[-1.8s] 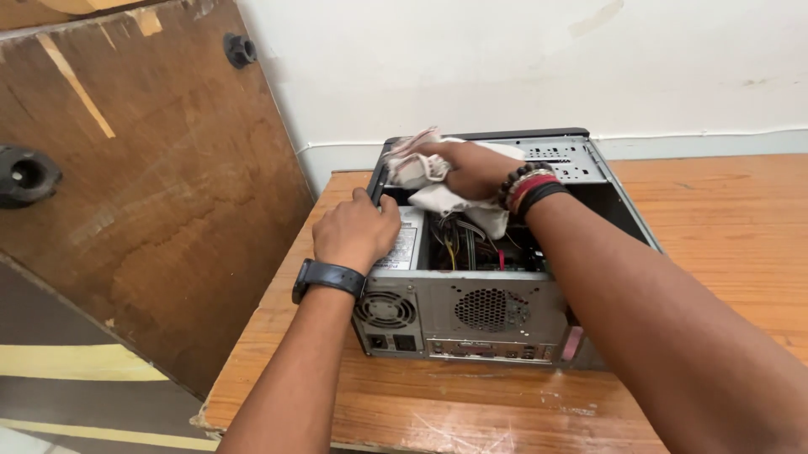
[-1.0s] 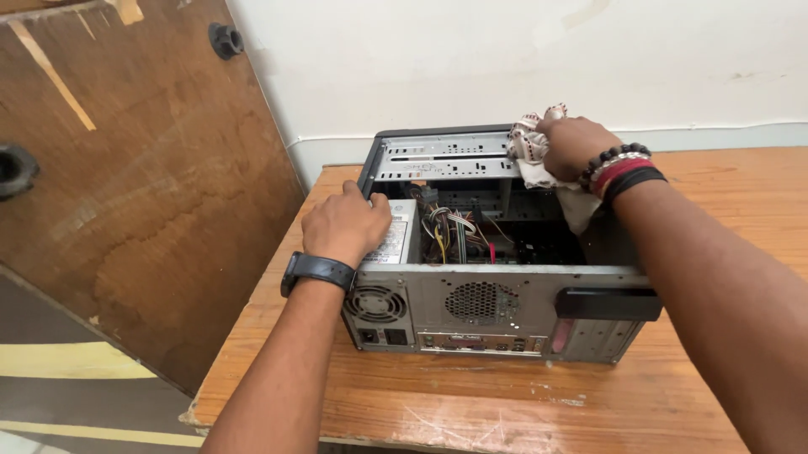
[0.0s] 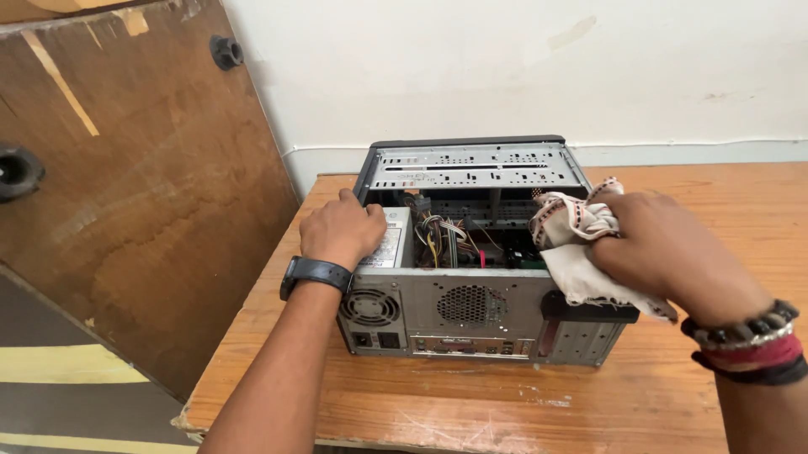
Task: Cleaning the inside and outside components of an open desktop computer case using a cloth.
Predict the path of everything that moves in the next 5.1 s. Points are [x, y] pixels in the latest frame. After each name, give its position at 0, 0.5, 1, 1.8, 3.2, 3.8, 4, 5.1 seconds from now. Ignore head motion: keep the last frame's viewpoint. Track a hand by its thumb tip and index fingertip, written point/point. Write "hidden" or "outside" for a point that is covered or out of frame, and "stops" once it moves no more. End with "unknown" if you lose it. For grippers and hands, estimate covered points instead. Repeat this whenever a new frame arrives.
white cloth with red patterned border: [578, 242] [575, 214] [564, 184] [613, 219] [422, 281] [640, 306] [632, 306] [625, 281]
right hand: [608, 247]/[591, 217] [597, 216]/[588, 186] [585, 181]/[580, 146] [619, 223]/[612, 199] [429, 353]/[393, 314] [614, 350]/[637, 297] [606, 364]/[621, 297] [583, 326]/[595, 266]

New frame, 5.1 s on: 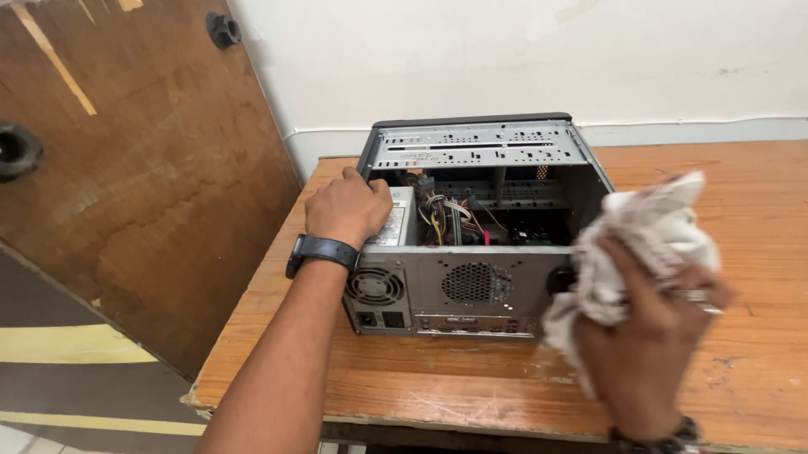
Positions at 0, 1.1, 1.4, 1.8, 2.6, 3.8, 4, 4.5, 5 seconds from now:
white cloth with red patterned border: [631, 259] [496, 263] [419, 291] [418, 309] [466, 278] [461, 284] [417, 304] [430, 298] [459, 285]
right hand: [587, 304]/[600, 244] [440, 336]/[433, 271] [408, 350]/[370, 324] [407, 366]/[395, 355] [431, 330]/[435, 296] [426, 332]/[434, 294] [423, 359]/[413, 341] [415, 357]/[419, 336] [426, 336]/[434, 289]

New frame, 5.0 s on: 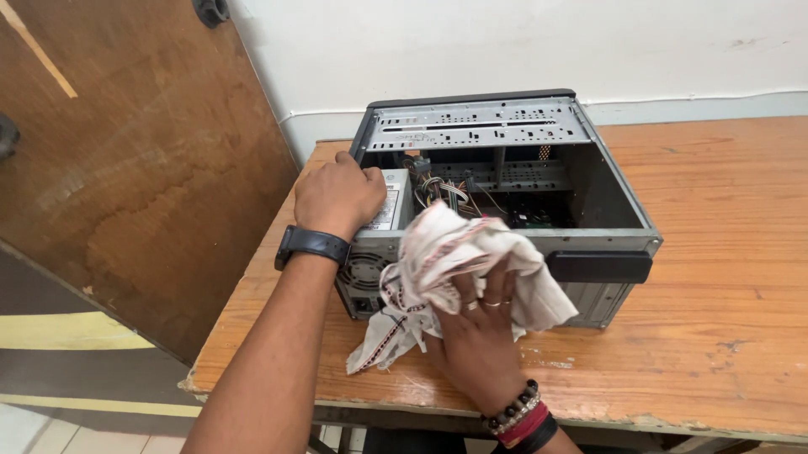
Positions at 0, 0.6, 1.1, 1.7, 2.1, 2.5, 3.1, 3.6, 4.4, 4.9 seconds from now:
white cloth with red patterned border: [454, 271] [406, 297] [473, 267] [409, 293] [459, 265] [457, 263] [485, 247] [557, 262] [475, 265] [433, 253]
right hand: [421, 323]/[428, 275] [416, 347]/[408, 338] [427, 314]/[456, 265] [413, 351]/[409, 331] [419, 323]/[432, 277] [417, 316]/[426, 267] [447, 288]/[437, 216] [560, 248]/[561, 206] [418, 219]/[474, 255] [369, 248]/[418, 220]

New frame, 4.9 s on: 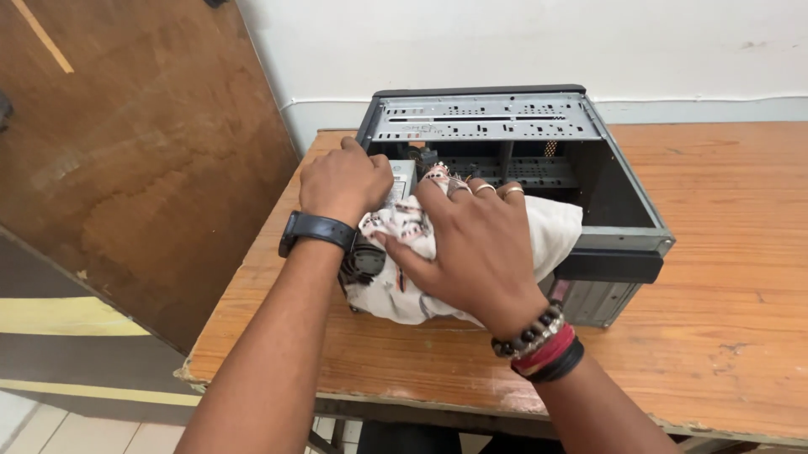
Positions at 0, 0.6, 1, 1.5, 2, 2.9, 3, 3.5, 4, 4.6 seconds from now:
white cloth with red patterned border: [448, 246] [517, 243] [585, 237] [696, 182] [598, 200] [562, 166] [551, 164] [431, 162] [519, 149] [571, 169]
right hand: [384, 238]/[433, 212] [470, 255]/[500, 194] [540, 232]/[580, 179] [720, 163]/[727, 149] [601, 177]/[592, 134] [558, 130]/[546, 119] [536, 137]/[519, 119] [394, 150]/[371, 133] [524, 118]/[496, 108] [583, 131]/[572, 111]

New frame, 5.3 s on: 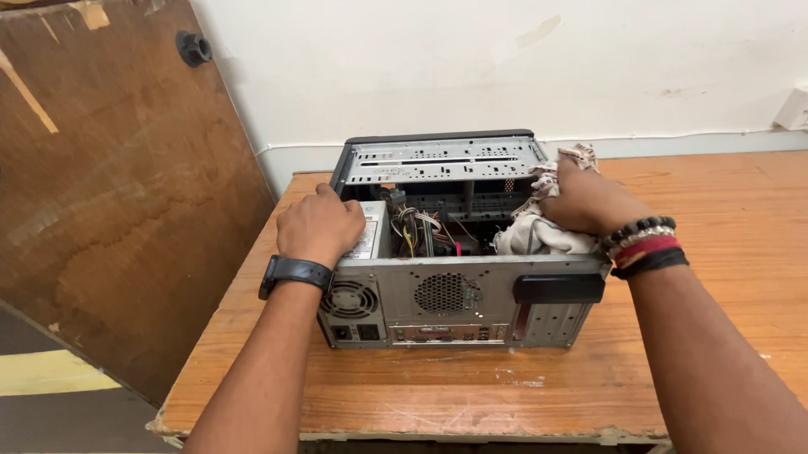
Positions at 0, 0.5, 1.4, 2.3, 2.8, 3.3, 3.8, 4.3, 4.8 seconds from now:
white cloth with red patterned border: [543, 217] [549, 205] [565, 207] [608, 245] [646, 275] [636, 274] [623, 285] [606, 277] [603, 273]
open desktop computer case: [454, 240] [454, 237] [455, 226] [455, 220] [466, 223] [470, 212] [468, 219] [469, 214] [469, 212]
left hand: [347, 203]/[324, 207] [343, 200]/[326, 218] [338, 199]/[320, 222] [306, 246]/[287, 274] [291, 264]/[274, 282] [297, 268]/[280, 273] [309, 279]/[293, 278] [318, 284]/[297, 271] [321, 284]/[298, 270]
right hand: [549, 205]/[566, 163] [558, 216]/[562, 157] [578, 230]/[566, 170] [609, 298]/[617, 203] [620, 326]/[662, 241] [605, 323]/[656, 262] [580, 328]/[634, 276] [575, 311]/[626, 266] [571, 315]/[611, 258]

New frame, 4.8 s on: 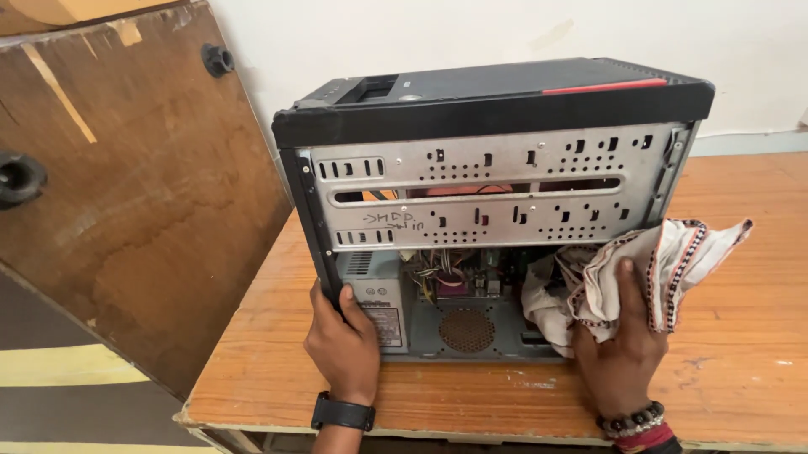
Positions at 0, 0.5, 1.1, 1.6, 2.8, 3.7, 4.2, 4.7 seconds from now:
white cloth with red patterned border: [619, 280] [625, 288] [627, 286] [610, 208] [491, 180] [501, 172] [459, 165] [453, 160]
open desktop computer case: [486, 219] [486, 214] [487, 212] [488, 216] [478, 204] [480, 199] stops
left hand: [346, 287]/[324, 274] [344, 288]/[322, 274] [343, 288]/[327, 271] [354, 287]/[305, 267] [356, 270]/[353, 269] [364, 268]/[354, 261] stops
right hand: [586, 320]/[626, 264] [583, 323]/[637, 281] [584, 319]/[632, 284] [530, 248]/[553, 184] [431, 244]/[413, 181] [440, 227]/[437, 160] [383, 206]/[402, 141] [398, 198]/[376, 152]

